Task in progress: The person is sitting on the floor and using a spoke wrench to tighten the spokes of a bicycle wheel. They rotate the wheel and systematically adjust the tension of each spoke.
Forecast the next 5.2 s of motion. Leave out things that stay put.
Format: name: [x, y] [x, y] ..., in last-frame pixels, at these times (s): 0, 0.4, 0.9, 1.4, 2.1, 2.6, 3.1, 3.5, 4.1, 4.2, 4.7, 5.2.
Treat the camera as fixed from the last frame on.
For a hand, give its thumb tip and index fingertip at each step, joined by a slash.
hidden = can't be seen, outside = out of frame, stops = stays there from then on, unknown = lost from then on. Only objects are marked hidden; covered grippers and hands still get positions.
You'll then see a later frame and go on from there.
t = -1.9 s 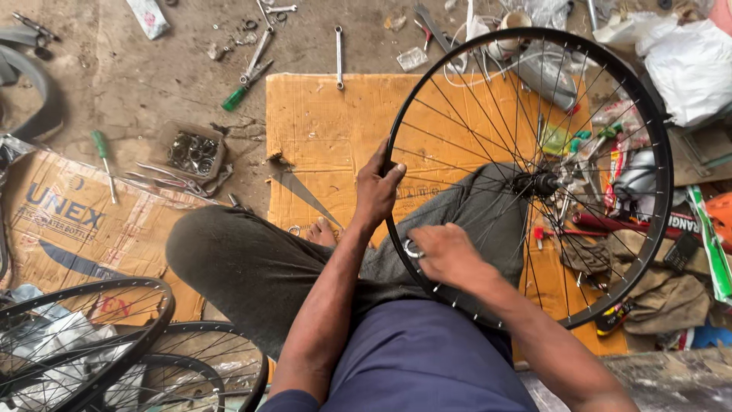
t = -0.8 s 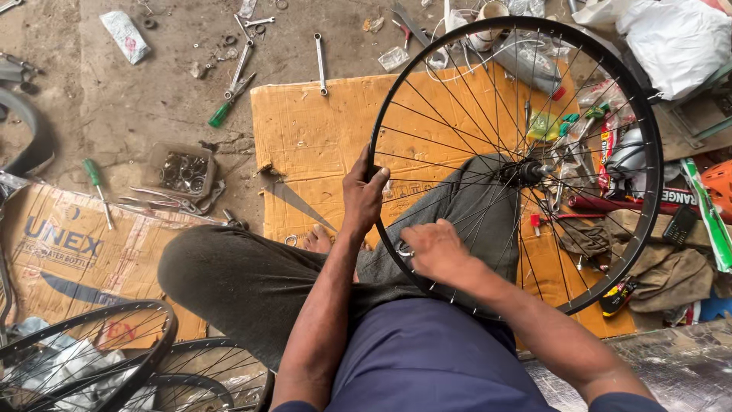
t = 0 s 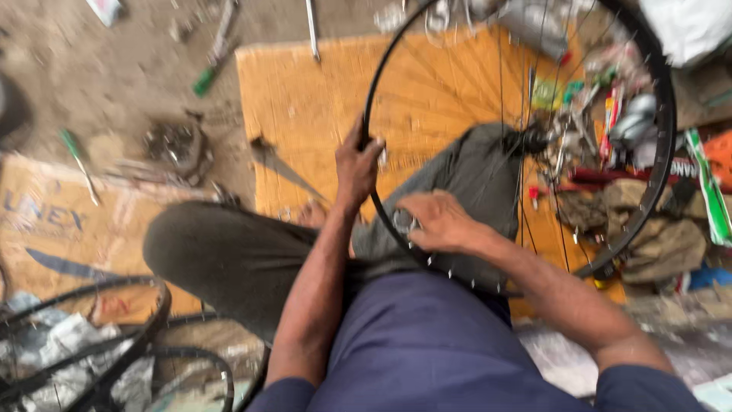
round metal spoke wrench: [404, 221] [421, 204] [387, 202] [397, 217] [399, 215] [395, 214] [395, 215] [400, 211] [402, 217] [413, 209] [411, 213] [411, 215]
right hand: [413, 236]/[402, 211] [418, 210]/[416, 197] [391, 208]/[387, 197] [397, 225]/[390, 205] [404, 224]/[401, 207] [404, 217]/[394, 203] [400, 226]/[396, 206] [405, 229]/[403, 215] [405, 222]/[412, 211] [412, 216]/[419, 208] [404, 221]/[414, 209] [407, 219]/[412, 209]

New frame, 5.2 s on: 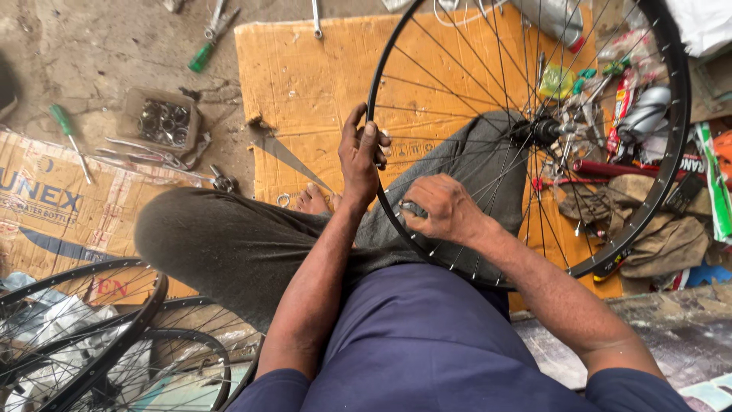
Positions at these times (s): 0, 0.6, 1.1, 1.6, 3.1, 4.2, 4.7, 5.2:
left hand: [371, 125]/[364, 107] [369, 121]/[364, 102] [390, 126]/[372, 93] [389, 127]/[371, 94] [388, 125]/[374, 94] [346, 114]/[364, 103] [352, 111]/[367, 101] [384, 123]/[366, 92]

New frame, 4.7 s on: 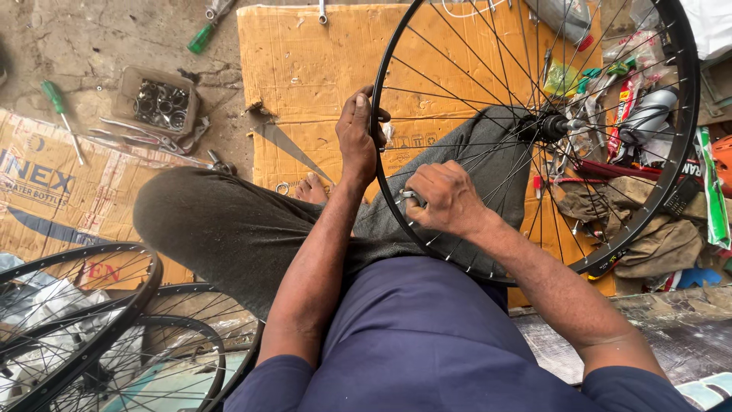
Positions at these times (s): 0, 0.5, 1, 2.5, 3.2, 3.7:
left hand: [360, 97]/[374, 88] [390, 111]/[373, 79] [393, 115]/[377, 81] [391, 111]/[375, 79] [391, 112]/[376, 79] [398, 117]/[381, 81]
right hand: [413, 196]/[416, 192] [411, 210]/[408, 195] [416, 211]/[414, 197] [410, 205]/[402, 196] [410, 211]/[409, 194] [413, 213]/[406, 184]

